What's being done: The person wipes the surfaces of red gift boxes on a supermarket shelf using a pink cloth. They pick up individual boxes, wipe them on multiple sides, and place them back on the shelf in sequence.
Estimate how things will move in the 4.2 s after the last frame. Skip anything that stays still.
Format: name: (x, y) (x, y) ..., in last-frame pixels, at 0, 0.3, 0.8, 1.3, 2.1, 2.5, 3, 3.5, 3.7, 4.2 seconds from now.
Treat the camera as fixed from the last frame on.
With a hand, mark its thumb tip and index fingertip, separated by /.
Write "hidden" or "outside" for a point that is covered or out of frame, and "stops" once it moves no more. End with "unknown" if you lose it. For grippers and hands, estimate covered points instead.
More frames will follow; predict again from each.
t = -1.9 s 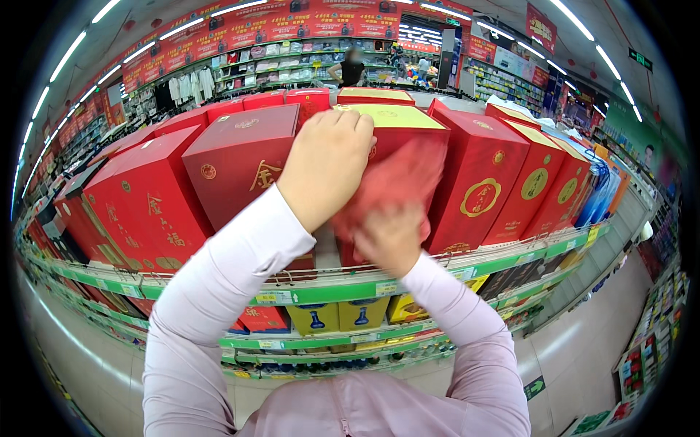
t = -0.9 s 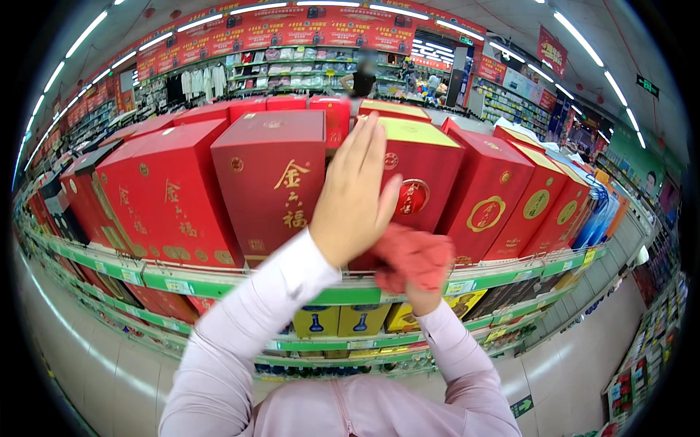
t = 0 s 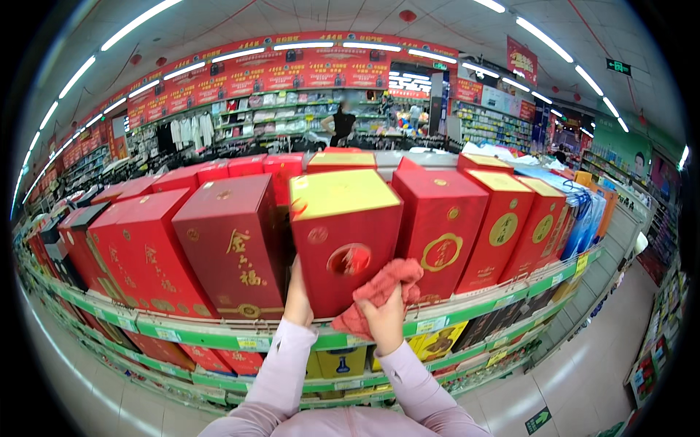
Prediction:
pink cloth: (383, 290) (416, 296) (409, 373) (419, 376) (363, 417) (478, 432) hidden hidden hidden hidden
red gift box with yellow top: (346, 243) (298, 233) (349, 340) (357, 368) (370, 355) (396, 361) (395, 377) (381, 390) (376, 388) (368, 392)
left hand: (298, 260)/(311, 249) (279, 293)/(290, 272) (314, 352)/(331, 337) (328, 371)/(351, 352) (352, 380)/(377, 364) (352, 379)/(374, 364) (348, 388)/(366, 373) (346, 408)/(347, 394) (335, 419)/(326, 409) outside
right hand: (357, 298)/(381, 276) (370, 319)/(383, 297) (398, 382)/(410, 349) (416, 389)/(409, 356) (397, 419)/(360, 428) (517, 420)/(501, 431) (432, 364)/(406, 361) (405, 383)/(380, 378) (398, 386)/(374, 381) (382, 393)/(359, 385)

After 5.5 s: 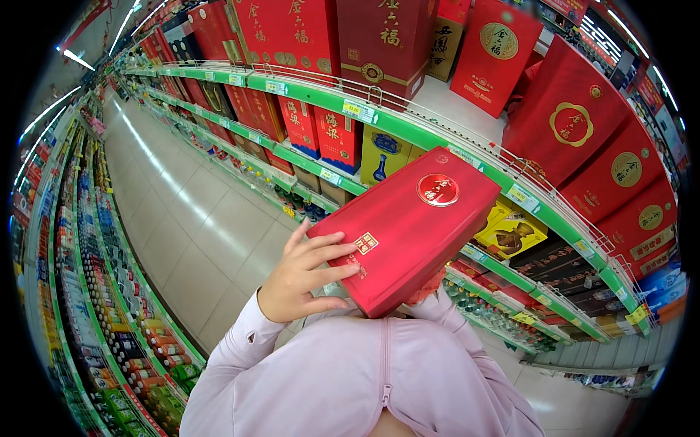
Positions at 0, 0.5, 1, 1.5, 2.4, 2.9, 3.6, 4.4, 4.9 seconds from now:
red gift box with yellow top: (405, 227) (416, 227) (430, 235) (441, 244) (439, 240) (433, 233) (434, 248) (419, 245) (415, 247)
left hand: (346, 306)/(358, 270) (364, 319)/(378, 281) (374, 321)/(392, 289) (382, 318)/(411, 320) (377, 301)/(397, 306) (377, 309)/(394, 300) (394, 294)/(399, 211) (383, 280)/(399, 201) (366, 300)/(388, 210)

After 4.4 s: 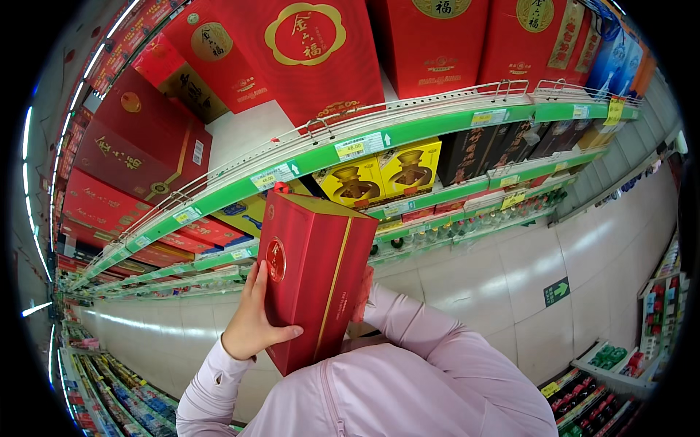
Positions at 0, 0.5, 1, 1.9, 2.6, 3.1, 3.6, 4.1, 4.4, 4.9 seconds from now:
pink cloth: (363, 295) (364, 305) (346, 276) (303, 202) (83, 52) hidden (159, 31) (134, 7) (155, 60) (339, 188)
red gift box with yellow top: (313, 275) (310, 280) (314, 290) (277, 267) (112, 208) (126, 121) (199, 77) (181, 83) (191, 85) (178, 83)
left hand: (300, 335)/(261, 261) (300, 360)/(254, 281) (307, 376)/(247, 296) (300, 353)/(243, 285) (228, 314)/(169, 245) (209, 128)/(190, 101) (301, 115)/(194, 145) (294, 101)/(215, 98) (282, 121)/(223, 104) (256, 281)/(237, 256)
right hand: (343, 259)/(322, 256) (334, 261)/(314, 262) (341, 254)/(320, 255) (292, 211)/(269, 215) (77, 140)/(78, 157) (59, 77)/(88, 63) (169, 46)/(180, 40) (120, 10)/(128, 10) (156, 36)/(143, 38) (367, 87)/(329, 101)

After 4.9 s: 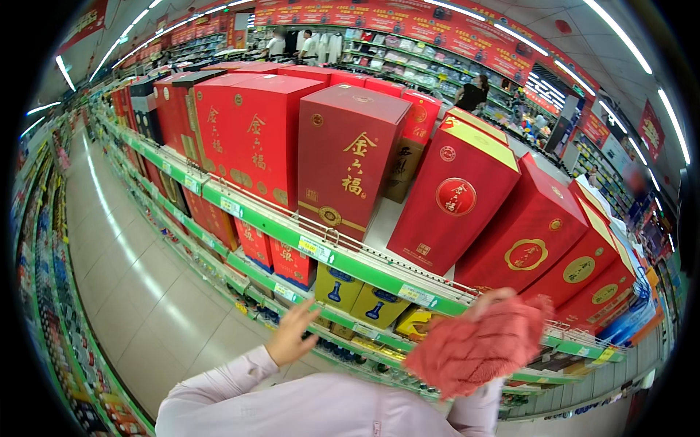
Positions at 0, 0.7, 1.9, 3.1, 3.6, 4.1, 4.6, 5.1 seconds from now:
pink cloth: (479, 344) (419, 314) (358, 214) (390, 210) (352, 232) (364, 235) (373, 229) (368, 237)
maroon gift box with gold lettering: (348, 162) (348, 162) (366, 148) (372, 141) (372, 151) (374, 155) (372, 146) (370, 148)
left hand: (314, 338)/(318, 310) (302, 109)/(319, 90) (323, 112)/(334, 101) (342, 130)/(350, 106) (345, 132)/(352, 107) (342, 129)/(351, 107) (338, 126)/(349, 107) (337, 128)/(349, 108)
right hand: (529, 308)/(514, 303) (424, 278)/(427, 262) (335, 219)/(318, 205) (346, 211)/(333, 198) (330, 244)/(320, 230) (345, 242)/(334, 229) (344, 233)/(331, 221) (346, 248)/(332, 231)

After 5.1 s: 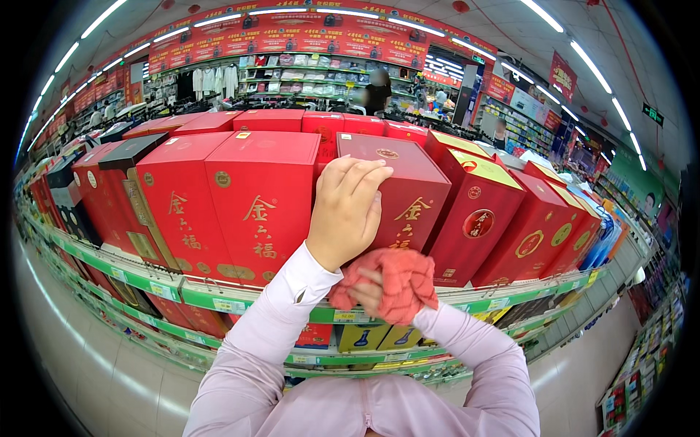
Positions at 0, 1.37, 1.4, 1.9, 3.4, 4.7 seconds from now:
pink cloth: (394, 282) (423, 200) (432, 191) (393, 258) (447, 335) (253, 368)
maroon gift box with gold lettering: (396, 202) (406, 202) (415, 207) (408, 205) (419, 215) (337, 195)
left hand: (371, 193)/(386, 170) (386, 260)/(395, 241) (385, 250)/(394, 229) (373, 179)/(380, 162) (375, 176)/(382, 159) (235, 365)/(232, 349)
right hand: (375, 299)/(357, 291) (433, 228)/(413, 195) (440, 221)/(426, 189) (395, 269)/(398, 253) (462, 298)/(457, 301) (275, 366)/(268, 353)

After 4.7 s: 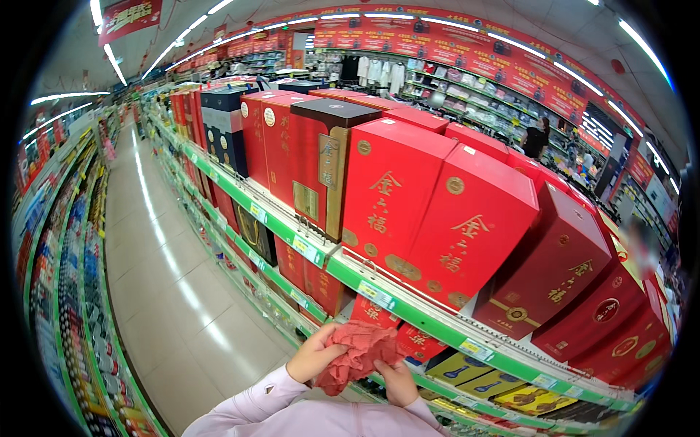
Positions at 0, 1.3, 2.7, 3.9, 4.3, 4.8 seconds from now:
pink cloth: (357, 354) (544, 293) (515, 201) (487, 227) (439, 300) (473, 306)
bright red gift box with gold lettering: (472, 227) (472, 227) (464, 239) (474, 223) (482, 229) (478, 233)
left hand: (346, 345)/(351, 330) (459, 173)/(468, 153) (462, 182)/(460, 176) (468, 178)/(476, 160) stops
right hand: (376, 360)/(375, 347) (528, 243)/(561, 219) (504, 185)/(507, 187) (480, 234)/(508, 206) (421, 303)/(436, 283) (462, 300)/(476, 292)

